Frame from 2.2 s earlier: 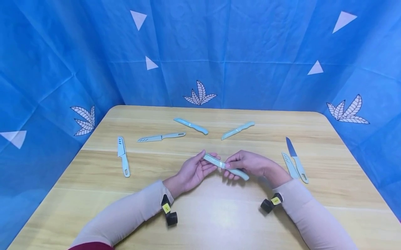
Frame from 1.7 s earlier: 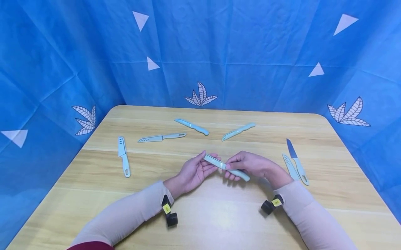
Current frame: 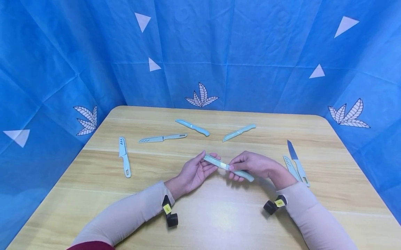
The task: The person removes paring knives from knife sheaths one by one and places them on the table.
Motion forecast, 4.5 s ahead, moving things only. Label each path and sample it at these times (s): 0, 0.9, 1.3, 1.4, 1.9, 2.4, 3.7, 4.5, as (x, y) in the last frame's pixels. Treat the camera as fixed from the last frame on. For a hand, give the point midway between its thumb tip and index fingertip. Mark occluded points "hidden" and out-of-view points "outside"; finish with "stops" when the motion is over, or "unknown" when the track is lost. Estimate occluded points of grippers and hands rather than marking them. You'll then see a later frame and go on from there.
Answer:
mint paring knife with pale blade: (232, 169) (235, 170) (236, 170) (236, 171) (238, 171) (240, 171) (250, 164) (253, 156)
left hand: (207, 154) (207, 153) (207, 154) (207, 154) (206, 153) (204, 152) (207, 151) (212, 147)
right hand: (227, 172) (229, 174) (230, 174) (231, 174) (232, 174) (235, 174) (246, 166) (249, 158)

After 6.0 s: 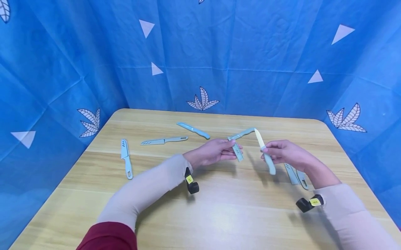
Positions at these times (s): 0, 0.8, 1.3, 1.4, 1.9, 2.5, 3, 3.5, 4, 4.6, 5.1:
mint paring knife with pale blade: (265, 151) (271, 153) (273, 154) (273, 154) (276, 156) (277, 160) (277, 163) (280, 166) stops
narrow mint knife sheath: (236, 150) (247, 152) (253, 154) (254, 155) (260, 158) (263, 162) (266, 165) (270, 168) (273, 170) stops
left hand: (236, 145) (247, 147) (255, 150) (256, 151) (262, 154) (265, 160) (266, 162) (269, 165) stops
right hand: (261, 152) (267, 153) (269, 154) (270, 154) (272, 155) (274, 159) (274, 163) (277, 165) stops

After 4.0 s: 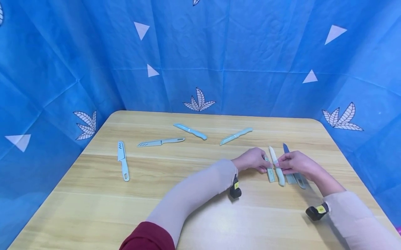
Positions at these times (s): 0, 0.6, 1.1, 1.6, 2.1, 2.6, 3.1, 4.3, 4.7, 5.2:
left hand: (268, 167) (268, 167) (266, 166) (263, 159) (257, 150) (248, 145) (238, 141) (230, 139) stops
right hand: (275, 165) (274, 167) (275, 167) (275, 162) (271, 153) (265, 149) (258, 145) (243, 137) (241, 136) (242, 133)

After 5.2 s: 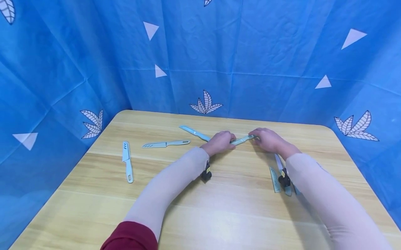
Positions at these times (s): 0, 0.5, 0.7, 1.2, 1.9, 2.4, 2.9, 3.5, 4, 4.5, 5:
mint paring knife with pale blade: (246, 138) (246, 140) (246, 141) (244, 141) (239, 141) (234, 141) (232, 148) (232, 157) (232, 163) (231, 167) (229, 170)
narrow mint knife sheath: (237, 142) (236, 142) (236, 142) (233, 141) (227, 140) (220, 140) (218, 145) (217, 151) (217, 157) (216, 161) (216, 165)
left hand: (234, 144) (232, 143) (232, 143) (230, 141) (224, 140) (218, 140) (216, 145) (216, 152) (215, 157) (215, 160) (211, 161)
right hand: (249, 137) (251, 139) (252, 140) (252, 140) (247, 143) (242, 143) (238, 147) (232, 157) (230, 166) (228, 170) (226, 172)

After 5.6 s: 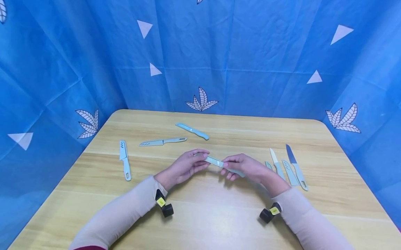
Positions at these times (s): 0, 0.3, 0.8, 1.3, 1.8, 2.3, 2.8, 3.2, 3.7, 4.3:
mint paring knife with pale blade: (224, 165) (223, 165) (222, 167) (222, 170) (222, 171) (223, 172) stops

